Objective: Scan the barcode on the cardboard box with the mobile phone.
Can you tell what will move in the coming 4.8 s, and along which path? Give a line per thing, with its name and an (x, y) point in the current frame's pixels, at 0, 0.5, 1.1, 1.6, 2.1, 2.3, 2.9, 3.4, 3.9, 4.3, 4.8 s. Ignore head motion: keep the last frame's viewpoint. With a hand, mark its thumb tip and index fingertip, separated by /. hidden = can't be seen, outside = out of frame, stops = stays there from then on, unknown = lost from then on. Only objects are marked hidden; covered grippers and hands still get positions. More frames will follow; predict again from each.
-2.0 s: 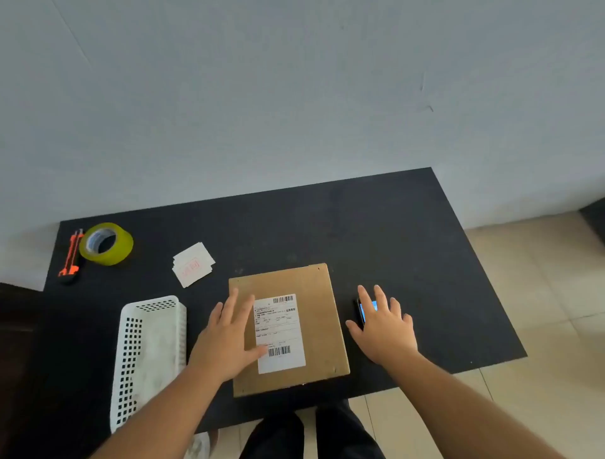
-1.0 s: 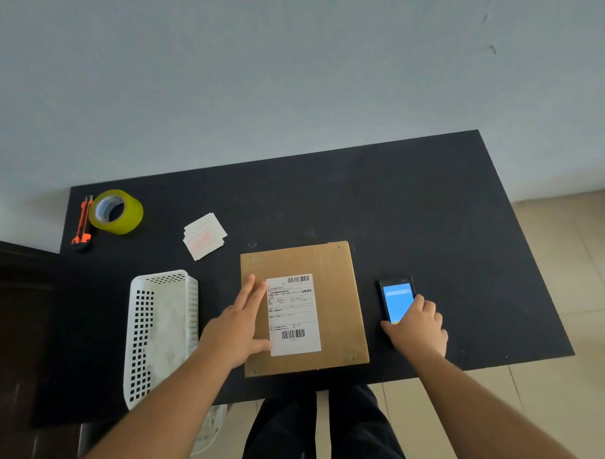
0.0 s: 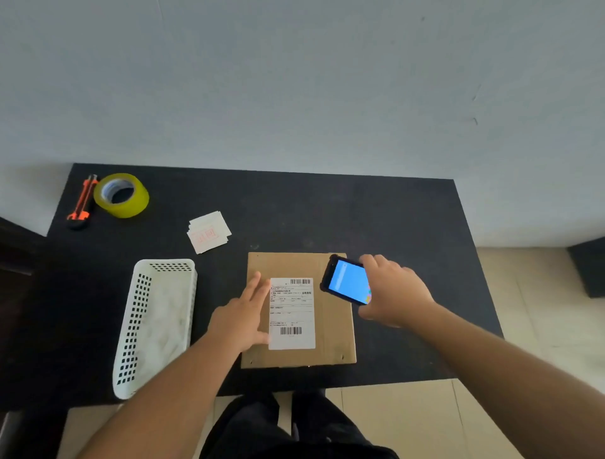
black mobile phone: (352, 282) (314, 321) (311, 324) (313, 316) (352, 299) (367, 289) (389, 308) (383, 315) (384, 316) (385, 312) (386, 304)
left hand: (270, 336)/(269, 274) (269, 335)/(265, 275) (270, 332)/(265, 276) (270, 333)/(266, 276) (270, 334)/(269, 273) (271, 335)/(270, 274) (271, 335)/(270, 274) (271, 334)/(270, 275) (270, 334)/(270, 274) (270, 334)/(270, 274) (275, 306)/(265, 268)
right hand: (359, 310)/(360, 266) (334, 314)/(313, 296) (329, 314)/(307, 296) (336, 312)/(314, 292) (366, 311)/(356, 277) (374, 309)/(382, 279) (378, 319)/(407, 305) (368, 325)/(400, 317) (370, 326)/(402, 316) (372, 310)/(397, 296) (307, 269)/(316, 243)

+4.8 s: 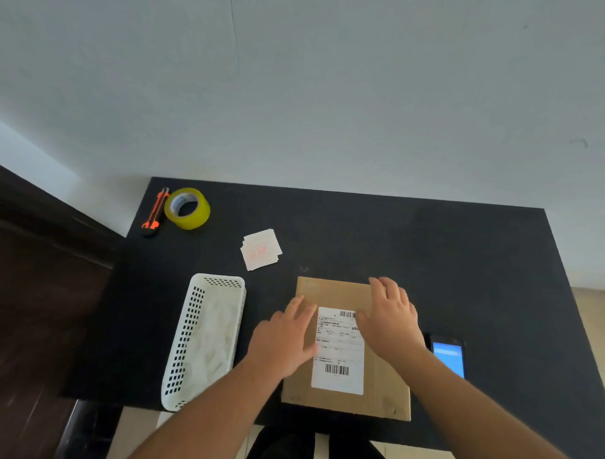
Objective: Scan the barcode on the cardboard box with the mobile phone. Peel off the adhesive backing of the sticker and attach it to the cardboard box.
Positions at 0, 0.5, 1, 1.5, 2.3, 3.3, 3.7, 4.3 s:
white sticker with red stamp: (259, 252) (259, 252) (262, 248) (264, 251) (268, 247) (316, 294) (318, 305) (320, 310)
left hand: (322, 342)/(314, 298) (271, 270)/(258, 244) (260, 262)/(262, 248) (261, 266)/(265, 259) (263, 249)/(260, 248) (288, 287)/(290, 280) (290, 299)/(290, 300) (286, 322)/(292, 333)
right hand: (360, 305)/(373, 277) (314, 277)/(319, 251) (289, 255)/(297, 240) (295, 253)/(303, 242) (296, 247)/(302, 266) (333, 289)/(327, 296) (331, 294)/(326, 301) (328, 293)/(322, 302)

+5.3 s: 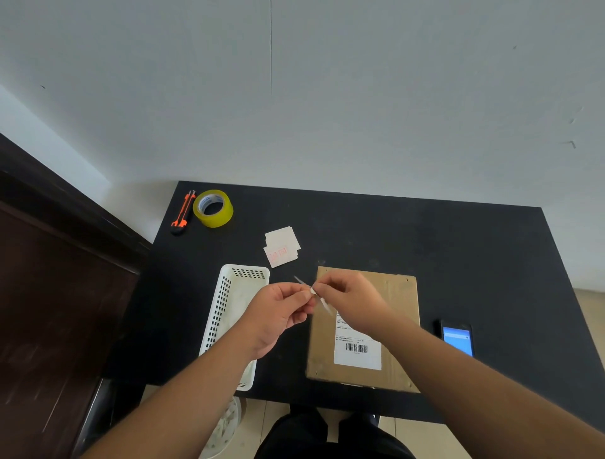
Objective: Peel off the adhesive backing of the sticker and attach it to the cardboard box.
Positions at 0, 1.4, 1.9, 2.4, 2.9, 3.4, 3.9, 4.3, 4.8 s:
white sticker with red stamp: (314, 292) (315, 307) (325, 303) (323, 289) (326, 279) (322, 282) (305, 281) (308, 284) (314, 282)
translucent sticker backing paper: hidden hidden (315, 302) (300, 295) (260, 312) (236, 328) hidden hidden hidden
left hand: (305, 293)/(316, 296) (309, 287)/(313, 294) (310, 293)/(312, 299) (278, 304)/(281, 310) (242, 314)/(243, 320) (232, 318)/(226, 320) (294, 310)/(286, 289) (295, 289)/(296, 282) (310, 279)/(309, 273)
right hand: (316, 284)/(312, 293) (314, 287)/(319, 305) (332, 287)/(333, 303) (348, 274)/(340, 288) (352, 271)/(345, 286) (342, 272)/(332, 286) (331, 272)/(318, 287) (338, 284)/(326, 294) (341, 275)/(334, 275)

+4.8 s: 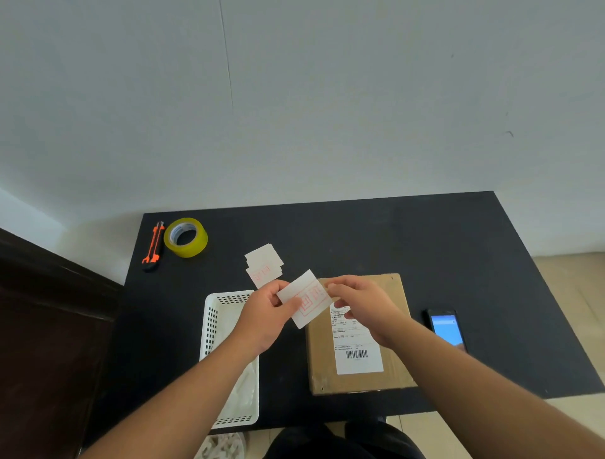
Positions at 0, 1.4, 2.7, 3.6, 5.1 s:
white sticker with red stamp: (305, 298) (392, 303) (385, 289) stops
left hand: (301, 296)/(299, 289) (377, 291)/(377, 293) (371, 283)/(368, 281) (387, 293)/(380, 270) (375, 324)/(372, 300)
right hand: (331, 286)/(324, 287) (402, 292)/(402, 291) (398, 278)/(399, 282) (395, 294)/(391, 271) (403, 321)/(404, 297)

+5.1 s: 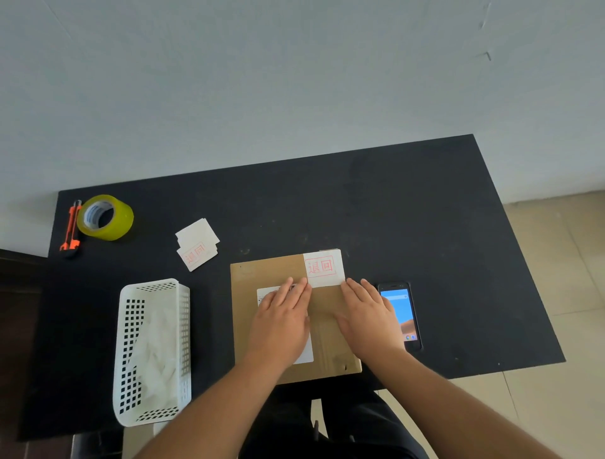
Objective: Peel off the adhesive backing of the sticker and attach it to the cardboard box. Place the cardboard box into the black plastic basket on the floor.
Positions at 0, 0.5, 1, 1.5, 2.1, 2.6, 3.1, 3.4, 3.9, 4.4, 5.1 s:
cardboard box with shipping label: (295, 317) (295, 317) (295, 317) (292, 318) (293, 319) (309, 304) (338, 305) (382, 325) (547, 416) outside outside
white sticker with red stamp: (323, 268) (323, 268) (323, 268) (323, 268) (324, 267) (344, 252) (390, 254) (451, 285) outside outside outside
left hand: (307, 311)/(307, 283) (310, 310)/(309, 278) (270, 344)/(246, 296) (272, 353)/(254, 295) (268, 353)/(255, 291) (285, 339)/(270, 274) (306, 335)/(305, 260) (345, 348)/(359, 268) (515, 431)/(571, 350) outside outside
right hand: (338, 306)/(344, 277) (335, 312)/(336, 277) (323, 330)/(327, 289) (307, 342)/(314, 290) (309, 342)/(317, 287) (327, 329)/(337, 271) (353, 336)/(380, 277) (392, 359)/(438, 304) outside outside outside

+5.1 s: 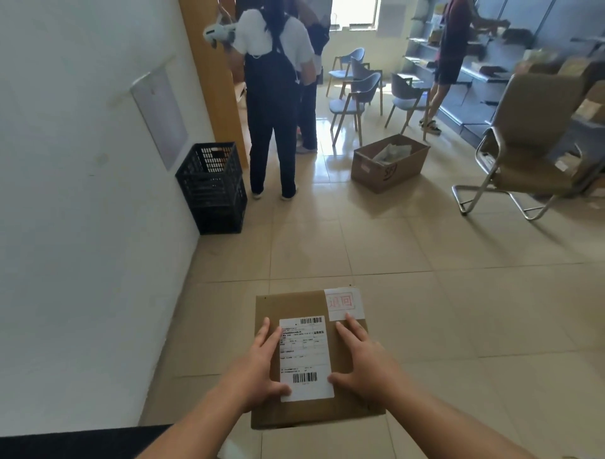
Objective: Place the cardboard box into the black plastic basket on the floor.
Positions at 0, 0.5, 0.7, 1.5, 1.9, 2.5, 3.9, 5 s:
cardboard box with shipping label: (314, 356) (307, 305) (316, 286) (329, 220) (314, 192) (312, 166) (296, 122) (287, 110)
white sticker with red stamp: (344, 303) (337, 266) (344, 251) (348, 195) (333, 172) (328, 150) (309, 111) (293, 100)
left hand: (291, 380)/(277, 315) (287, 325)/(280, 274) (297, 303)/(290, 257) (315, 232)/(306, 201) (301, 200)/(295, 175) (301, 173)/(296, 153) (288, 126)/(284, 113) (282, 113)/(272, 103)
right hand: (327, 370)/(339, 315) (318, 320)/(333, 279) (325, 299)/(339, 262) (338, 227)/(345, 203) (321, 198)/(330, 180) (318, 171)/(325, 156) (301, 125)/(307, 116) (292, 112)/(291, 104)

